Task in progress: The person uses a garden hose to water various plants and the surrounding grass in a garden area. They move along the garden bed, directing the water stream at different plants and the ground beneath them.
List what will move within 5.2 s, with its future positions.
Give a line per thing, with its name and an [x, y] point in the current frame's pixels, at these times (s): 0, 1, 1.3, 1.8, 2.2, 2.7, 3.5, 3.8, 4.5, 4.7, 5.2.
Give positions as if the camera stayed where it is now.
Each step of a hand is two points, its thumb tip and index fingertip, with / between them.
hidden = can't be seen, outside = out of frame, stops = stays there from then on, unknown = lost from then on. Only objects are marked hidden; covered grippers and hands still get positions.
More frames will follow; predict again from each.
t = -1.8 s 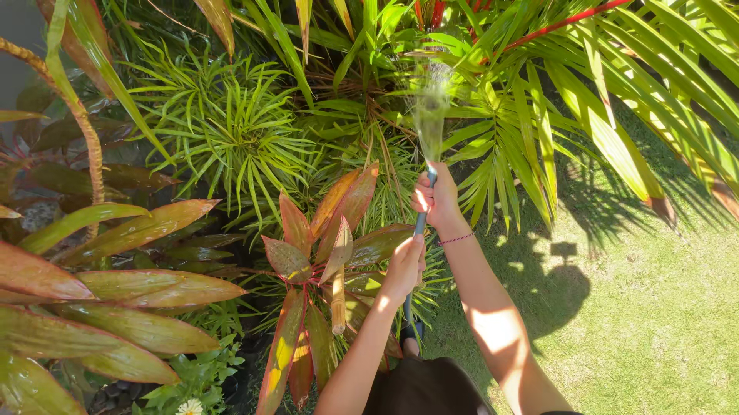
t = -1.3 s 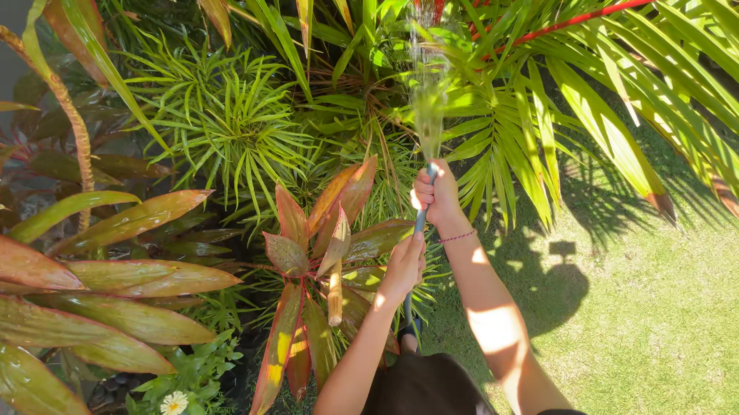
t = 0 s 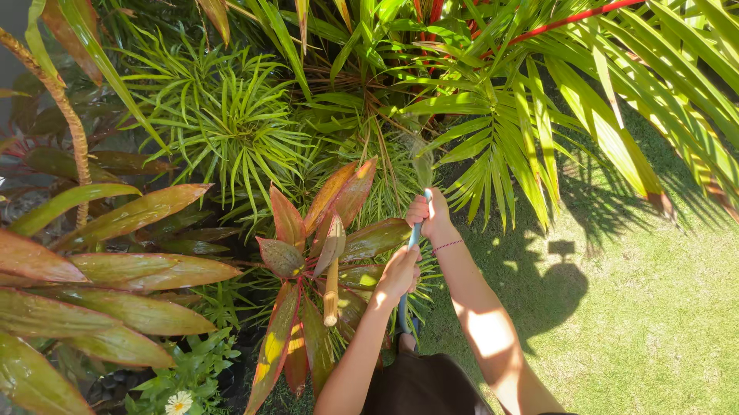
blue-gray garden hose: [416, 234] [393, 225] [378, 226] [348, 227] [338, 231] [348, 223] [401, 224] [413, 227] [425, 227] stops
left hand: [415, 247]/[417, 260] [399, 237]/[399, 254] [386, 238]/[387, 256] [361, 241]/[361, 258] [351, 243]/[355, 261] [360, 234]/[362, 251] [406, 236]/[404, 254] [418, 239]/[414, 258] [429, 239]/[423, 260] stops
right hand: [427, 187]/[427, 201] [398, 140]/[402, 178] [370, 143]/[378, 180] [329, 144]/[343, 180] [303, 159]/[324, 186] [324, 140]/[340, 176] [415, 143]/[413, 176] [425, 148]/[424, 179] [442, 147]/[443, 179] [442, 146]/[444, 177] [448, 139]/[444, 179]

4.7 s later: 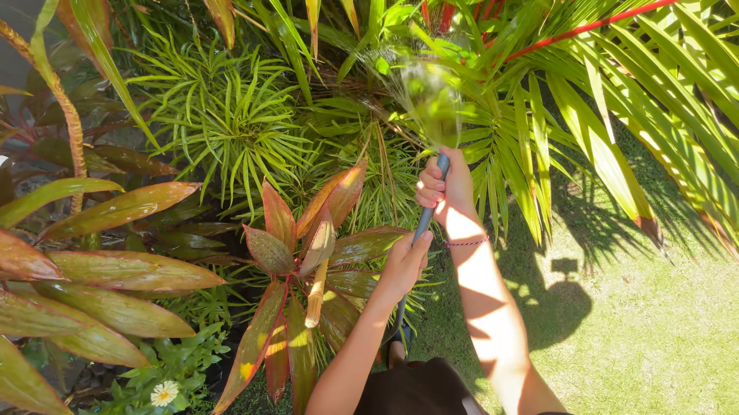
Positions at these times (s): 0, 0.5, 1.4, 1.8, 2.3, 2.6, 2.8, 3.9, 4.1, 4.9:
blue-gray garden hose: [425, 220] [424, 221] [415, 221] [411, 220] [412, 219] [411, 217] [410, 218] [417, 215] [415, 215] [406, 218]
left hand: [428, 233]/[422, 254] [430, 233]/[425, 251] [413, 232]/[411, 256] [410, 230]/[409, 254] [413, 231]/[411, 252] [412, 231]/[411, 250] [411, 229]/[410, 249] [421, 226]/[417, 245] [417, 227]/[414, 245] [407, 229]/[407, 249]
right hand: [444, 144]/[444, 174] [450, 136]/[444, 175] [439, 150]/[440, 181] [436, 153]/[434, 182] [430, 148]/[432, 178] [431, 144]/[430, 177] [427, 144]/[427, 175] [451, 131]/[445, 174] [444, 132]/[437, 172] [427, 142]/[425, 175]

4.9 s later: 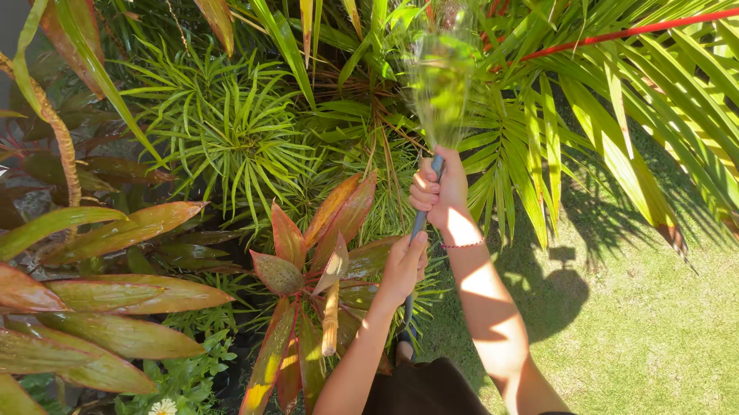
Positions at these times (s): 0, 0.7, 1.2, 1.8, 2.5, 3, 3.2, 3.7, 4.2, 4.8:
blue-gray garden hose: [419, 222] [413, 228] [416, 242] [421, 248] [420, 242] [398, 239] [385, 240] [392, 234] [412, 234] [392, 231]
left hand: [421, 234]/[420, 254] [414, 240]/[414, 257] [417, 253]/[413, 271] [423, 259]/[421, 275] [417, 255]/[421, 274] [395, 248]/[406, 268] [383, 249]/[395, 267] [388, 244]/[395, 265] [407, 243]/[414, 265] [389, 240]/[400, 261]
right hand: [442, 146]/[440, 179] [430, 162]/[430, 188] [434, 187]/[434, 208] [436, 200]/[438, 216] [429, 187]/[430, 206] [399, 163]/[406, 200] [383, 160]/[393, 200] [394, 158]/[401, 192] [429, 155]/[430, 195] [398, 152]/[402, 192]

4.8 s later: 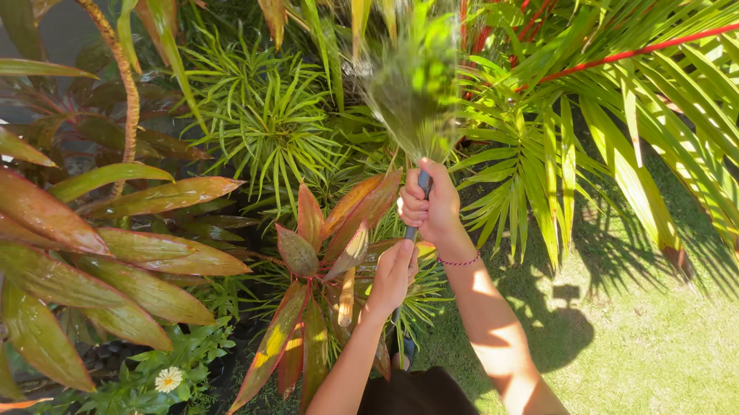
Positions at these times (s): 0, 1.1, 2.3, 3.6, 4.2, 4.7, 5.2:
blue-gray garden hose: [411, 233] [376, 237] [456, 230] [434, 232] [417, 249] stops
left hand: [406, 242]/[413, 264] [378, 249]/[392, 267] [448, 241]/[450, 263] [427, 243]/[428, 266] [416, 261]/[416, 277] [414, 257]/[416, 275] [424, 256]/[422, 272]
right hand: [427, 158]/[426, 195] [369, 159]/[382, 193] [488, 160]/[478, 194] [470, 168]/[460, 199] [434, 192]/[434, 213] [439, 189]/[437, 212] [426, 178]/[430, 205]

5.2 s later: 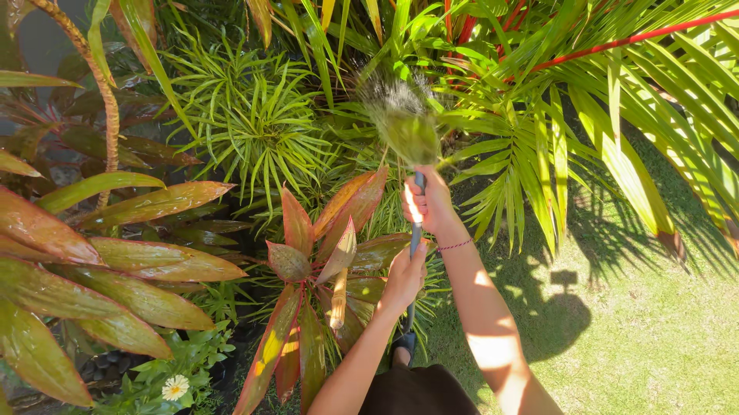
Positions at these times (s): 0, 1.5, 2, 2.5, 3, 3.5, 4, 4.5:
blue-gray garden hose: [416, 236] [447, 222] [450, 236] [450, 246] [421, 258] [405, 265] [399, 276] [419, 288]
left hand: [422, 245]/[420, 261] [452, 230]/[454, 240] [456, 241]/[454, 255] [458, 248]/[458, 257] [424, 267]/[419, 284] [411, 269]/[410, 284] [403, 287]/[399, 303] [421, 298]/[420, 308]
right hand: [419, 166]/[424, 193] [481, 144]/[470, 180] [489, 158]/[476, 194] [511, 178]/[486, 217] [455, 183]/[445, 216] [443, 192]/[431, 228] [436, 208]/[426, 238] [472, 232]/[453, 263]

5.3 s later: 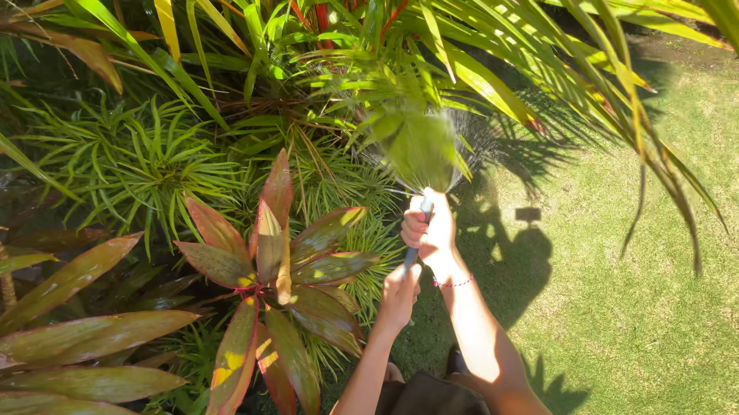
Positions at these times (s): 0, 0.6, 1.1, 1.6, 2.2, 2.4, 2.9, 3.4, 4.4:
blue-gray garden hose: [411, 256] [477, 285] [541, 302] [490, 305] [468, 310] [462, 311] [441, 304] [420, 290] [534, 278]
left hand: [416, 266]/[414, 284] [486, 285]/[484, 295] [540, 299]/[532, 309] [497, 316]/[500, 334] [478, 324]/[483, 343] [471, 323]/[478, 341] [448, 312]/[454, 330] [426, 300]/[430, 316] [538, 290]/[529, 308]
right hand: [431, 187]/[427, 216] [501, 209]/[497, 245] [593, 228]/[580, 267] [485, 232]/[497, 258] [455, 245]/[466, 266] [444, 247]/[457, 267] [423, 235]/[437, 259] [413, 222]/[425, 246] [553, 220]/[554, 242]

